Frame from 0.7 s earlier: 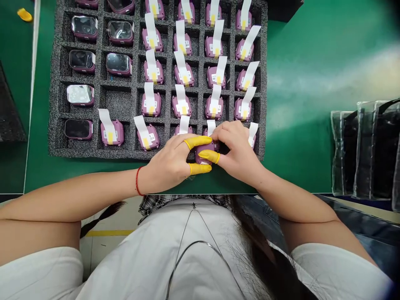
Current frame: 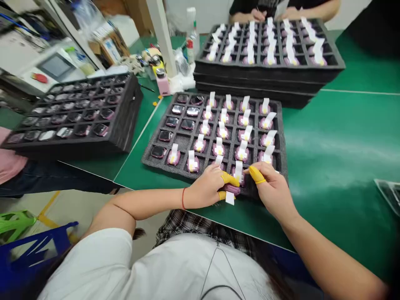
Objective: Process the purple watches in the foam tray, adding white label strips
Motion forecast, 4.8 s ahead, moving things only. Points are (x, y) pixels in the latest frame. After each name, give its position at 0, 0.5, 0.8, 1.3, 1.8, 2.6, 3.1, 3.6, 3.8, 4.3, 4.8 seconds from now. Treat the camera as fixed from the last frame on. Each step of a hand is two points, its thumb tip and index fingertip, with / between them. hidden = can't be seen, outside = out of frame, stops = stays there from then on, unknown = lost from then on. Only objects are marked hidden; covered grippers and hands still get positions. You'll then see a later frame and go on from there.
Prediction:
purple watch with white strip: (232, 187) (179, 141) stops
purple watch with white strip: (188, 124) (188, 124) (186, 124) (220, 161) (231, 187) (231, 182) stops
left hand: (231, 188)/(235, 181) (179, 134)/(181, 134) (187, 130)/(189, 123) (220, 156)/(222, 146) (230, 184)/(237, 183) (228, 184)/(233, 185) (228, 183)/(232, 183) (225, 190)/(231, 183) (225, 193)/(235, 175) (228, 191)/(235, 170) (229, 190)/(234, 170)
right hand: (246, 169)/(244, 177) (244, 170)/(241, 171) (243, 171)/(241, 172) (242, 174)/(238, 170) (234, 182)/(235, 183) (232, 184)/(232, 185) (236, 186)/(233, 190) (246, 175)/(251, 181) (239, 176)/(244, 182) (230, 181)/(235, 187) (230, 182)/(235, 188)

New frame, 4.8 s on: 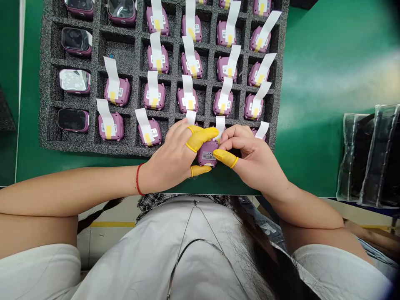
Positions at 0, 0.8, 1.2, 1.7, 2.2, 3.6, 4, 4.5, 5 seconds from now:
purple watch with white strip: (208, 153) (209, 154) (207, 153) (207, 145) (118, 53) stops
purple watch with white strip: (121, 9) (121, 9) (121, 9) (121, 9) (121, 9) (211, 156) stops
left hand: (208, 161)/(216, 135) (210, 162)/(219, 136) (198, 165)/(215, 136) (206, 146)/(209, 133) (110, 25)/(110, 21) (206, 154)/(209, 153) stops
right hand: (211, 153)/(217, 159) (217, 149)/(222, 152) (206, 148)/(215, 147) (239, 128)/(233, 139) (239, 127)/(231, 136) (215, 170)/(212, 174) (214, 157)/(208, 156) (216, 158)/(212, 162) (221, 163)/(216, 169)

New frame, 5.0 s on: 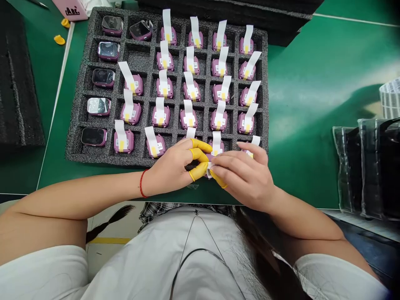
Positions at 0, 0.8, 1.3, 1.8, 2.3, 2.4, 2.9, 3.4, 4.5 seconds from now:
left hand: (207, 164)/(207, 165) (203, 174)/(222, 172) (203, 178)/(223, 175) (203, 177)/(223, 174) (203, 177)/(223, 174) (204, 178)/(223, 172) (202, 178)/(218, 170) (209, 175)/(217, 142) (208, 173)/(216, 147)
right hand: (219, 172)/(214, 178) (214, 160)/(220, 167) (214, 161)/(218, 168) stops

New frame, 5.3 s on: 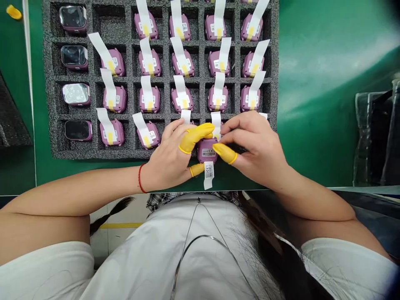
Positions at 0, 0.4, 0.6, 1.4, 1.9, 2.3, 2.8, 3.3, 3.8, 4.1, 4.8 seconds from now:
purple watch with white strip: (208, 150) (208, 152) (205, 150) (103, 23) (109, 25) stops
purple watch with white strip: outside outside outside outside outside (192, 121) (203, 143) (206, 141) stops
left hand: (208, 160)/(216, 130) (209, 160)/(214, 130) (208, 161)/(213, 136) (109, 15)/(106, 10) outside (192, 113)/(199, 97) (204, 152)/(211, 136) (204, 150)/(207, 148) (204, 149)/(205, 150) stops
right hand: (213, 144)/(219, 147) (202, 144)/(213, 144) (215, 133)/(218, 138) (226, 126)/(221, 126) (228, 125)/(223, 127) (221, 133)/(217, 126) (212, 146)/(216, 150) (218, 154)/(215, 158) (209, 162)/(209, 159) (210, 151)/(207, 149) (216, 153)/(214, 163)

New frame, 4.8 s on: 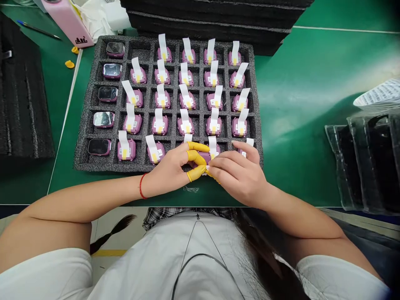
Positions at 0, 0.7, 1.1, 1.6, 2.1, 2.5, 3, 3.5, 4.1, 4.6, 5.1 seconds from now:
purple watch with white strip: (205, 160) (202, 164) (202, 166) (202, 165) (202, 165) (203, 164) (206, 165) (136, 52) (141, 54) stops
purple watch with white strip: (115, 49) (115, 49) (115, 49) (115, 49) (115, 49) (115, 49) (115, 49) (113, 50) (110, 50) (199, 161) (201, 167)
left hand: (203, 167)/(203, 169) (201, 178)/(209, 161) (204, 178)/(209, 156) (203, 179)/(210, 156) (203, 178)/(211, 157) (201, 177)/(210, 162) (208, 175)/(212, 158) (142, 35)/(137, 32) (122, 45)/(118, 40) (196, 159)/(205, 148) (205, 176)/(210, 165)
right hand: (213, 170)/(212, 178) (210, 158)/(216, 162) (207, 162)/(209, 167) (207, 162)/(209, 167) (209, 161)/(210, 167) (199, 162)/(205, 155) (217, 148)/(215, 155) (220, 145)/(216, 150) (218, 147)/(215, 150) (208, 163)/(206, 149) (205, 169)/(206, 174)

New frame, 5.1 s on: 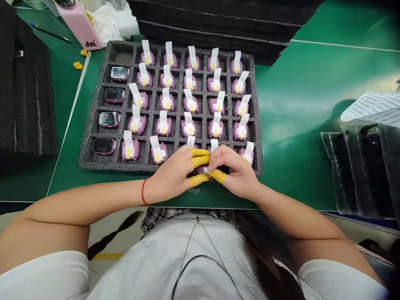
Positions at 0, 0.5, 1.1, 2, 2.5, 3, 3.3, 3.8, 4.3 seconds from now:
left hand: (207, 177)/(212, 166) (207, 172)/(209, 171) (207, 171)/(207, 171) (203, 181)/(209, 177) (204, 179)/(211, 175) (205, 178)/(210, 159) (207, 178)/(213, 150) (206, 179)/(210, 158) (207, 179)/(209, 157)
right hand: (208, 170)/(208, 174) (211, 176)/(207, 175) (215, 170)/(209, 174) (215, 164)/(219, 167) (218, 160)/(222, 165) (218, 165)/(221, 170) (215, 166)/(218, 171) (213, 168)/(215, 173) (213, 169)/(215, 173)

